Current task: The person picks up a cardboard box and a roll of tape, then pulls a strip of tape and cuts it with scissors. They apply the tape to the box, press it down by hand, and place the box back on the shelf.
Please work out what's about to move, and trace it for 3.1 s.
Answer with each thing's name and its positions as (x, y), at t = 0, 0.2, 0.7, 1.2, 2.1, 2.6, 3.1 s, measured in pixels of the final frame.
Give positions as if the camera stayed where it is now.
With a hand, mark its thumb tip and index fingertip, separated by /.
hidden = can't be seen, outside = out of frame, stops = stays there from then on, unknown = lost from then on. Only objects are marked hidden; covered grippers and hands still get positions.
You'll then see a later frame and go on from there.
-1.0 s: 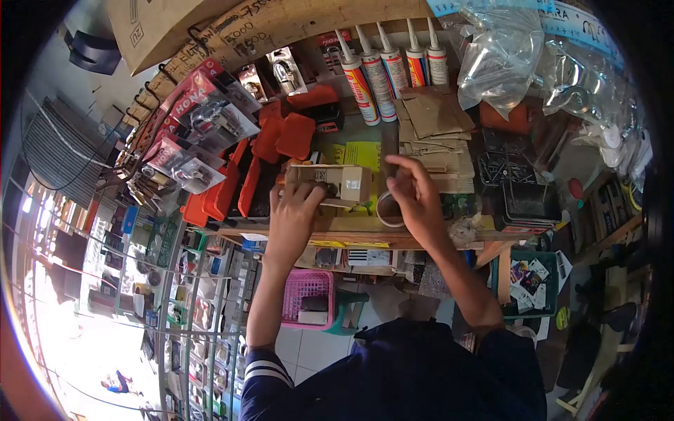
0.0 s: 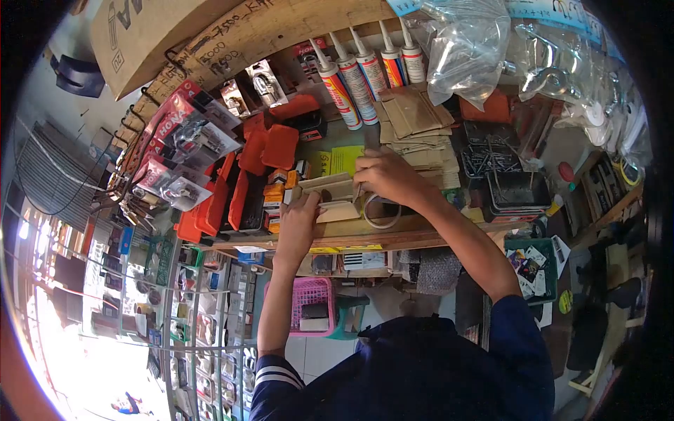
left hand: (318, 209)/(317, 204) (318, 211)/(317, 205) (342, 231)/(324, 198) (338, 228)/(314, 197) (427, 330)/(427, 303) (414, 329)/(412, 305) (431, 318)/(435, 294)
right hand: (366, 186)/(362, 184) (364, 189)/(360, 187) (378, 217)/(369, 201) (418, 314)/(418, 301) (525, 262)/(520, 261) (527, 270)/(539, 269) (542, 278)/(539, 274)

